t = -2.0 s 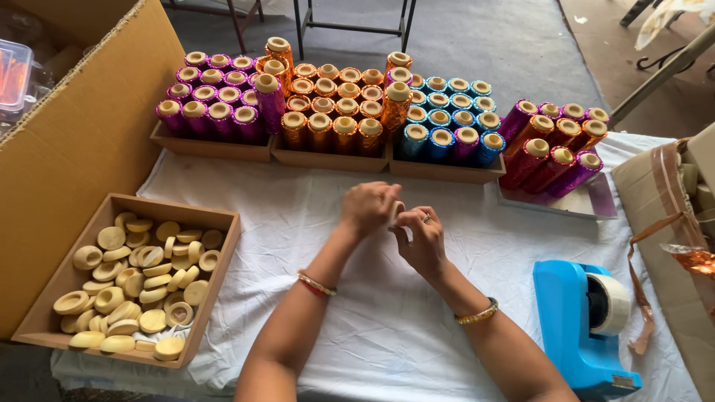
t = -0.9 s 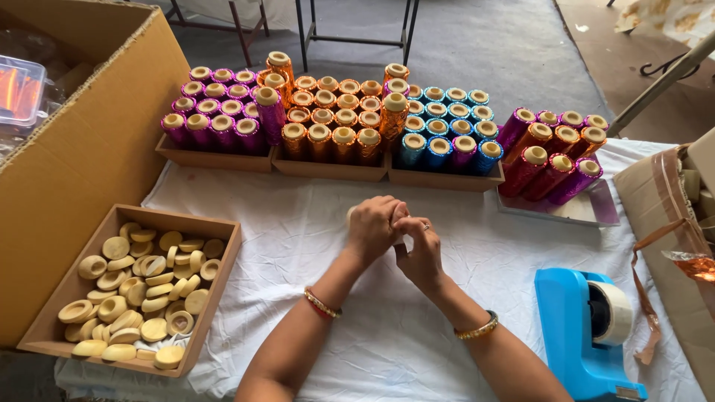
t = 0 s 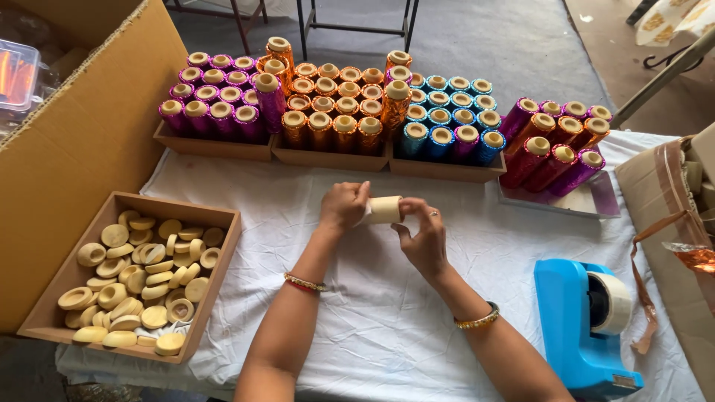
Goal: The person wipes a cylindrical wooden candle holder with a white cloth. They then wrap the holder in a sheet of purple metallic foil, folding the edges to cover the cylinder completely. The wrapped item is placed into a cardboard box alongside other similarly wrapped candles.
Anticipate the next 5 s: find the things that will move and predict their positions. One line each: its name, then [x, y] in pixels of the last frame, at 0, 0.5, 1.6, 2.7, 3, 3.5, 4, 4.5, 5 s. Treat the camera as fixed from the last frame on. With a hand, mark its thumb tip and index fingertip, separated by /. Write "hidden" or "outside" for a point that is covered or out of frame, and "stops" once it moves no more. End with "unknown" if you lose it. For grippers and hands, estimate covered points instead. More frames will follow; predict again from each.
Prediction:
bare wooden cylinder: [378, 210] [389, 214] hidden [383, 216] [389, 215] [385, 211] [388, 210] [391, 207] [395, 203]
small white wiping cloth: [364, 210] [342, 207] [346, 213] [379, 200] [386, 197] [371, 182] [387, 197] [403, 212] [352, 179]
left hand: [368, 183]/[370, 198] [392, 190]/[396, 205] [400, 198]/[397, 209] [379, 180]/[374, 181] [381, 185]/[380, 181] [357, 181]/[353, 181] [376, 189]/[385, 179] [398, 205]/[398, 171] [334, 187]/[329, 170]
right hand: [395, 224]/[403, 205] [394, 226]/[397, 225] [390, 229]/[405, 212] [403, 213]/[415, 210] [404, 213]/[416, 211] [402, 215]/[412, 217] [402, 213]/[410, 214] [400, 217]/[413, 211] [415, 203]/[424, 201]

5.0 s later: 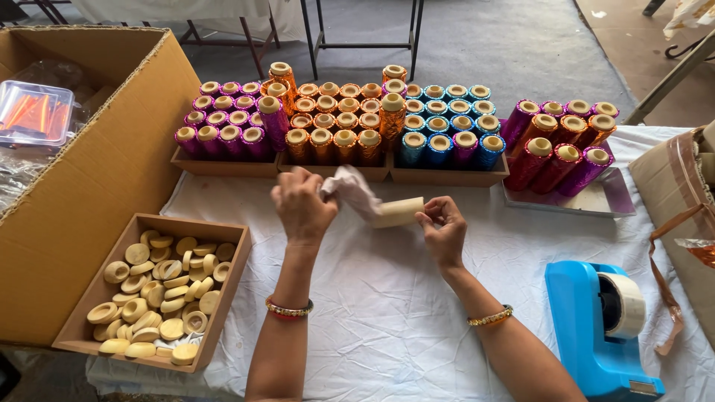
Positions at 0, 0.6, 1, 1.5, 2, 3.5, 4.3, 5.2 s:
small white wiping cloth: [352, 191] [389, 205] [404, 212] [414, 210] [397, 216] [414, 209] [388, 211] [395, 211]
left hand: [334, 199]/[328, 184] [396, 198]/[387, 187] [399, 194]/[403, 201] [409, 202]/[411, 208] [395, 201]/[390, 206] [410, 193]/[413, 205] [389, 195]/[392, 205] [393, 204]/[394, 205]
right hand: [417, 211]/[425, 208] [411, 219]/[419, 211] [406, 229]/[413, 225] [409, 233]/[413, 223] [398, 235]/[403, 209] [408, 226]/[411, 227] [410, 229]/[410, 220] [406, 230]/[417, 209]

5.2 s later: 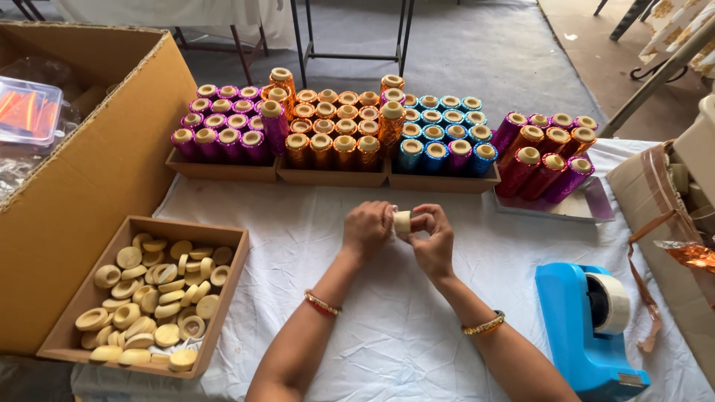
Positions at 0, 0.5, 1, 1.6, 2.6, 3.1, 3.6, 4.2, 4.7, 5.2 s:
bare wooden cylinder: [394, 222] [390, 221] [383, 226] [386, 228] [400, 221] [403, 228] [389, 239] [398, 236] stops
small white wiping cloth: [392, 214] [381, 216] [372, 219] [381, 221] [374, 204] [383, 211] [375, 211] [377, 213] [379, 215] [382, 217]
left hand: [390, 207]/[391, 209] [378, 199]/[380, 208] [377, 203]/[380, 214] [382, 204]/[385, 218] [358, 195]/[365, 192] [385, 205]/[380, 193] [370, 197]/[375, 194] [374, 197]/[381, 198] stops
right hand: [403, 232]/[414, 212] [399, 228]/[415, 204] [398, 234]/[398, 230] [393, 241]/[398, 240] [396, 236]/[405, 204] [392, 240]/[400, 208] [378, 248]/[382, 219] [393, 238]/[387, 219] [390, 241]/[387, 218] [396, 238]/[385, 223]

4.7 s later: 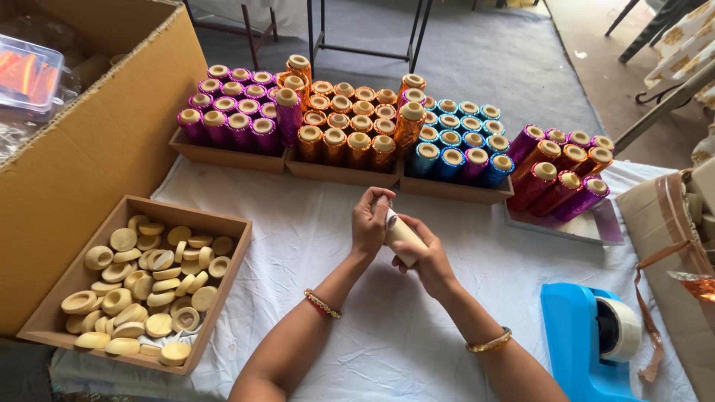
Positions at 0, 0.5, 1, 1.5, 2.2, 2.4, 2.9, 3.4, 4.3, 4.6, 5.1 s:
bare wooden cylinder: [404, 240] [403, 242] [402, 244] [402, 237] [397, 242] [402, 241] [405, 229] [428, 217] [406, 226] [397, 221] [388, 224]
small white wiping cloth: [388, 216] [391, 218] [391, 218] [385, 213] [389, 217] [390, 216] [396, 201] [384, 200] hidden hidden hidden
left hand: [385, 196]/[392, 198] [386, 198]/[393, 201] [386, 199]/[393, 201] [384, 195]/[391, 198] [385, 198]/[390, 199] [388, 196]/[395, 198] [393, 206]/[392, 190] [360, 184]/[379, 177] [411, 211]/[414, 214] [387, 197]/[385, 205] [389, 199]/[386, 200]
right hand: [399, 244]/[395, 219] [405, 241]/[393, 224] [402, 241]/[389, 227] [405, 239]/[389, 221] [389, 256]/[396, 217] [401, 242]/[387, 231] [397, 245]/[410, 203] [421, 226]/[449, 193] [402, 240]/[407, 231] [411, 229]/[411, 228] [392, 242]/[394, 233]

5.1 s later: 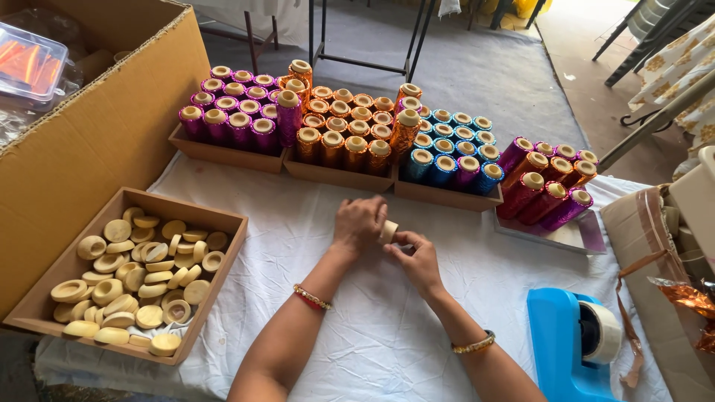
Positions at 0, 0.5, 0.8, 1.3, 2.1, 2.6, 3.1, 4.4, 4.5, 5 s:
left hand: [385, 205]/[382, 206] [387, 211]/[384, 220] [381, 212]/[376, 214] [371, 205]/[370, 213] [384, 210]/[378, 213] [368, 203]/[365, 209] [378, 204]/[378, 213] [387, 209]/[385, 220] [371, 203]/[372, 214] [404, 219]/[401, 225]

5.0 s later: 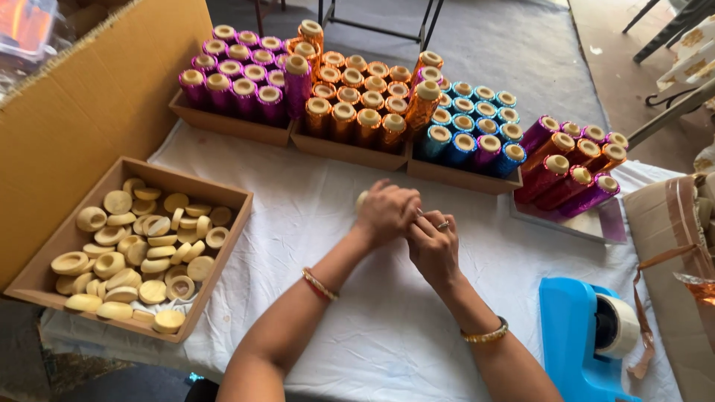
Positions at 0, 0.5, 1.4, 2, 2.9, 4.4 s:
left hand: [417, 200]/[413, 206] [404, 193]/[400, 196] [400, 189]/[397, 200] [409, 196]/[403, 205] [388, 185]/[383, 192] [417, 209]/[419, 207]

